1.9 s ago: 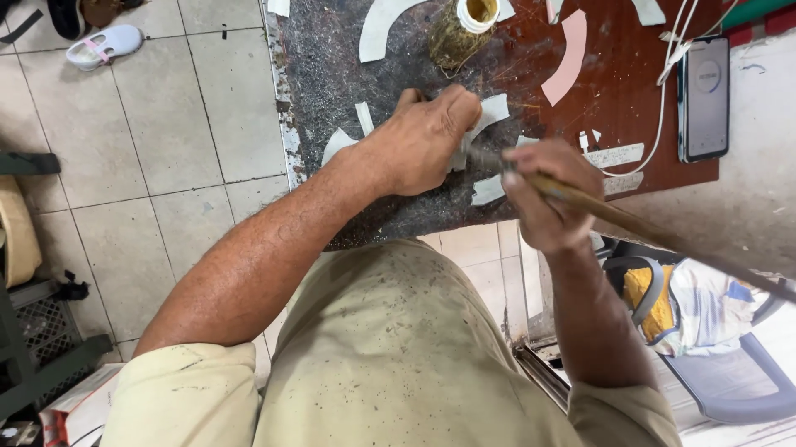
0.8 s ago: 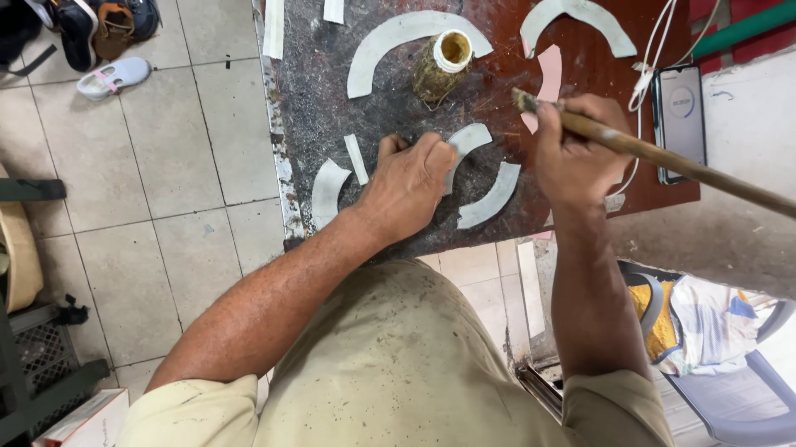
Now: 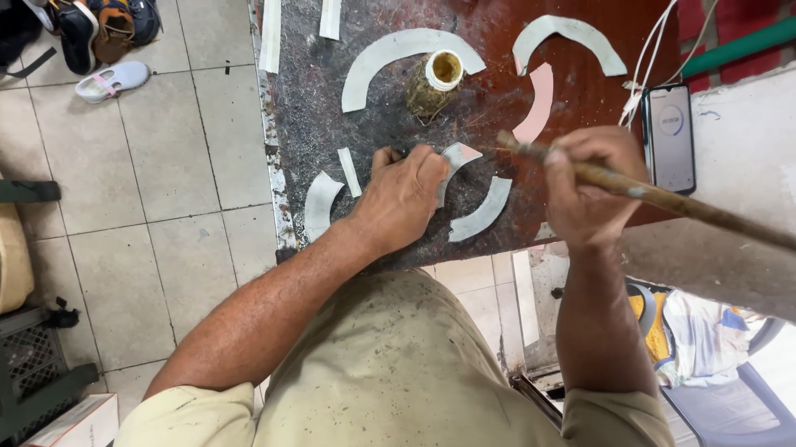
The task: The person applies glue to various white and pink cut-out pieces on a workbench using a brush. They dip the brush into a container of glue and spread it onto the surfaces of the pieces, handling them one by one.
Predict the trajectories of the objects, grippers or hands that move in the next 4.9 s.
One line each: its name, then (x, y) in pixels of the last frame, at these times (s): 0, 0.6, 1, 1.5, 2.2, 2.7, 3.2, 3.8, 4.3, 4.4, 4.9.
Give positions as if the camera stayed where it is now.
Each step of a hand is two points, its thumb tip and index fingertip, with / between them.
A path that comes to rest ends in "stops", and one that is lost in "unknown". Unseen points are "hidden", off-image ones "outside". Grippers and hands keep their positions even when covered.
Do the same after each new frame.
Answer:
long wooden glue brush: (659, 199) (572, 145) (576, 188) (554, 181) (455, 184) (496, 246) (635, 252) (703, 91) outside outside (711, 37)
short curved white cut-out: (451, 160) (464, 237) (395, 255) (384, 228) (373, 272) (400, 276) (444, 254) (453, 188) (431, 181) (432, 177) (458, 178)
glue jar: (435, 86) (435, 86) (435, 86) (435, 86) (435, 86) (435, 86) (435, 86) (440, 85) (439, 87) (441, 83) (470, 85)
left hand: (433, 193)/(439, 183) (445, 267)/(443, 262) (339, 259)/(345, 231) (379, 237)/(373, 190) (344, 276)/(373, 236) (386, 285)/(393, 235) (437, 252)/(426, 233) (455, 195)/(455, 136) (425, 187)/(451, 110) (427, 186)/(456, 108) (438, 175)/(475, 130)
right hand: (562, 145)/(571, 160) (490, 233)/(494, 221) (446, 250)/(455, 242) (442, 216)/(453, 197) (403, 271)/(407, 256) (410, 281)/(434, 261) (581, 232)/(567, 243) (569, 94)/(556, 84) (468, 48)/(466, 45) (512, 28)/(513, 24) (631, 48)/(637, 48)

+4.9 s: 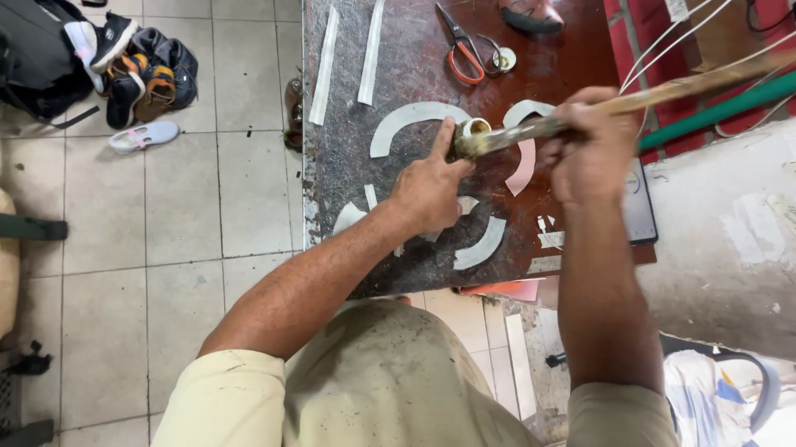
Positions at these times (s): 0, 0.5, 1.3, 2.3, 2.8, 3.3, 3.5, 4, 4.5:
long wooden glue brush: (634, 102) (619, 236) (599, 191) (464, 196) (422, 212) (437, 222) (495, 243) (646, 332) (662, 333)
short curved white cut-out: (460, 207) (452, 203) (445, 204) (326, 166) (322, 172) stops
left hand: (444, 204)/(473, 170) (440, 203)/(437, 171) (441, 204)/(426, 172) (334, 164)/(315, 137) (324, 169)/(307, 150) (257, 185)/(257, 179) (247, 193)/(235, 179) (532, 204)/(530, 179) (511, 181)/(525, 175)
right hand: (584, 109)/(587, 109) (554, 228)/(564, 216) (521, 200)/(522, 197) (470, 229)/(473, 227) (438, 236)/(433, 207) (458, 252)/(448, 226) (499, 275)/(502, 258) (590, 331)/(602, 345) (620, 333)/(634, 341)

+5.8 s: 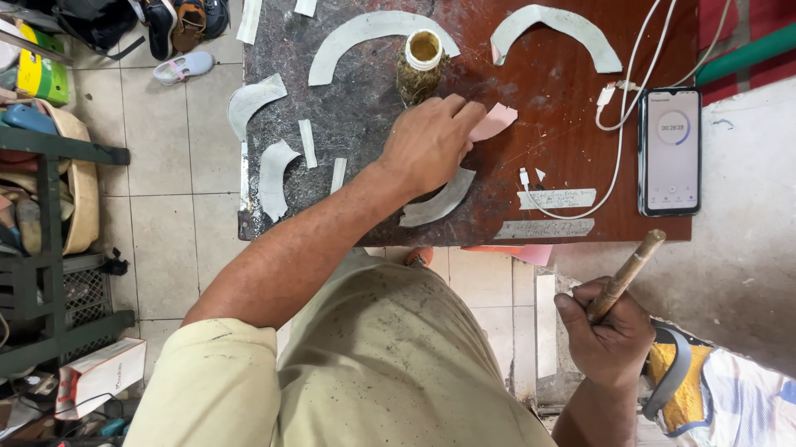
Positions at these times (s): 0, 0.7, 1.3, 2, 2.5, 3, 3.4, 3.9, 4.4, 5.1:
long wooden glue brush: (607, 298) (601, 293) (524, 214) (684, 291) (594, 217) (595, 118) (599, 79) (562, 175) (561, 155) (608, 136)
curved pink cut-out with white back: (488, 125) (433, 145) (420, 134) (429, 128) stops
glue jar: (420, 67) (420, 67) (420, 67) (420, 67) (430, 83) (435, 72) (430, 54) (434, 61) (406, 55) (406, 55)
left hand: (461, 136)/(468, 124) (413, 138)/(428, 134) (404, 164)/(406, 142) (397, 127)/(378, 60) (424, 103)/(426, 16) (432, 105)/(427, 11) (423, 86)/outside (413, 100)/outside (384, 192)/(408, 163) (383, 209)/(404, 181)
right hand: (562, 296)/(577, 302) (560, 294)/(576, 296) (539, 233)/(541, 213) (676, 260)/(629, 252) (474, 142)/(468, 124) (476, 73)/(484, 68) (522, 71)/(527, 62) (468, 161)/(475, 148) (452, 140)/(470, 133) (503, 101)/(513, 103)

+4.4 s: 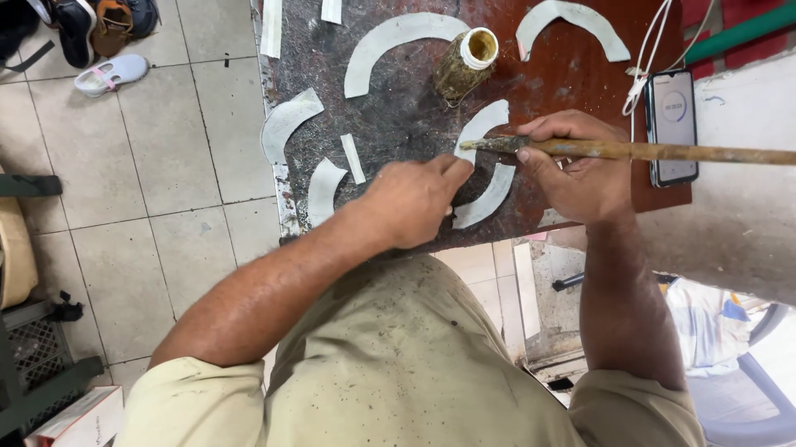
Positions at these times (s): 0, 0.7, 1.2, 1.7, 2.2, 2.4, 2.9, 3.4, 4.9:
long wooden glue brush: (634, 151) (669, 129) (634, 190) (595, 257) (657, 124) (672, 115) (627, 142) (630, 200) (659, 212)
left hand: (446, 201)/(466, 170) (444, 217)/(461, 186) (423, 239)/(435, 215) (411, 246)/(416, 215) (393, 251)/(398, 219) (393, 255)/(394, 214) (383, 257)/(387, 216) (369, 261)/(373, 219) (337, 255)/(346, 221)
right hand: (516, 144)/(535, 136) (557, 101)/(571, 104) (511, 171)/(524, 189) (499, 208)/(512, 223) (559, 103)/(578, 107) (577, 92)/(589, 99) (536, 151)/(553, 152) (517, 164)/(528, 177) (567, 161)/(590, 169)

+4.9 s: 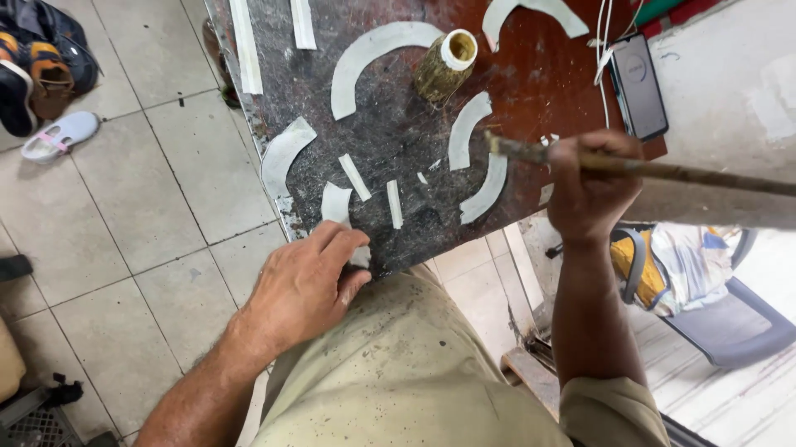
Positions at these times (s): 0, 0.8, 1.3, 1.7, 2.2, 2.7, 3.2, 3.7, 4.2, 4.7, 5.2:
long wooden glue brush: (653, 171) (569, 5) outside outside outside stops
glue jar: (445, 67) (445, 67) (445, 67) (445, 67) (445, 67) (445, 67) (447, 66) (456, 76) (437, 81) (451, 70) (451, 70)
small round jar lid: hidden outside outside outside outside outside (467, 43) (485, 46) (456, 61) (471, 48) (471, 48)
long white strip: (245, 41) (245, 41) (245, 41) (245, 41) (245, 41) (245, 41) (245, 41) (245, 41) (245, 41) (245, 41) outside
left hand: (364, 276)/(365, 241) (384, 282)/(370, 258) (345, 351)/(321, 333) (329, 355)/(306, 335) (279, 372)/(259, 353) (163, 305)/(157, 279) (164, 297)/(164, 270) (153, 328)/(149, 299) (153, 402)/(142, 370) (79, 376)/(76, 349) outside
right hand: (561, 141)/(583, 145) (544, 50)/outside outside outside outside (532, 1)/outside (423, 55)/(439, 10) (440, 46)/(462, 25) (421, 79)/(448, 39) (261, 246)/(261, 230) (212, 87)/(215, 31)

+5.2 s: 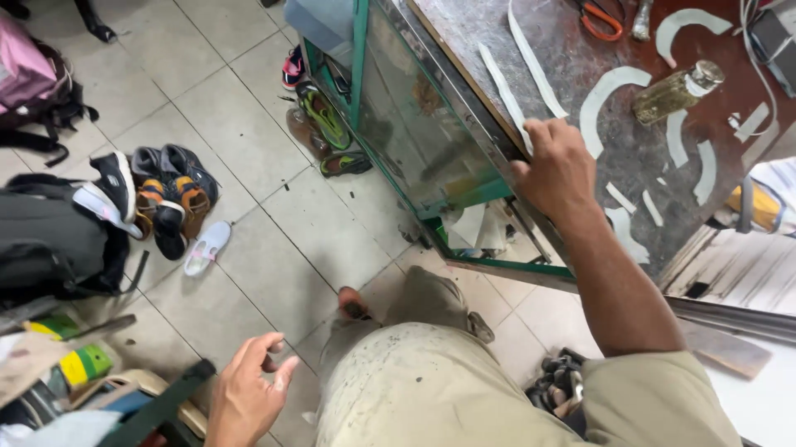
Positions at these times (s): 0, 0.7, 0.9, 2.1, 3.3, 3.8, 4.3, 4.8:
long white strip: (506, 97) outside outside outside stops
long white strip: (532, 60) (532, 60) (532, 60) (532, 60) outside outside outside outside
left hand: (294, 364)/(284, 341) (249, 150)/(249, 127) (211, 67)/(206, 40) outside outside outside outside outside
right hand: (514, 166)/(528, 127) outside outside outside outside outside outside outside

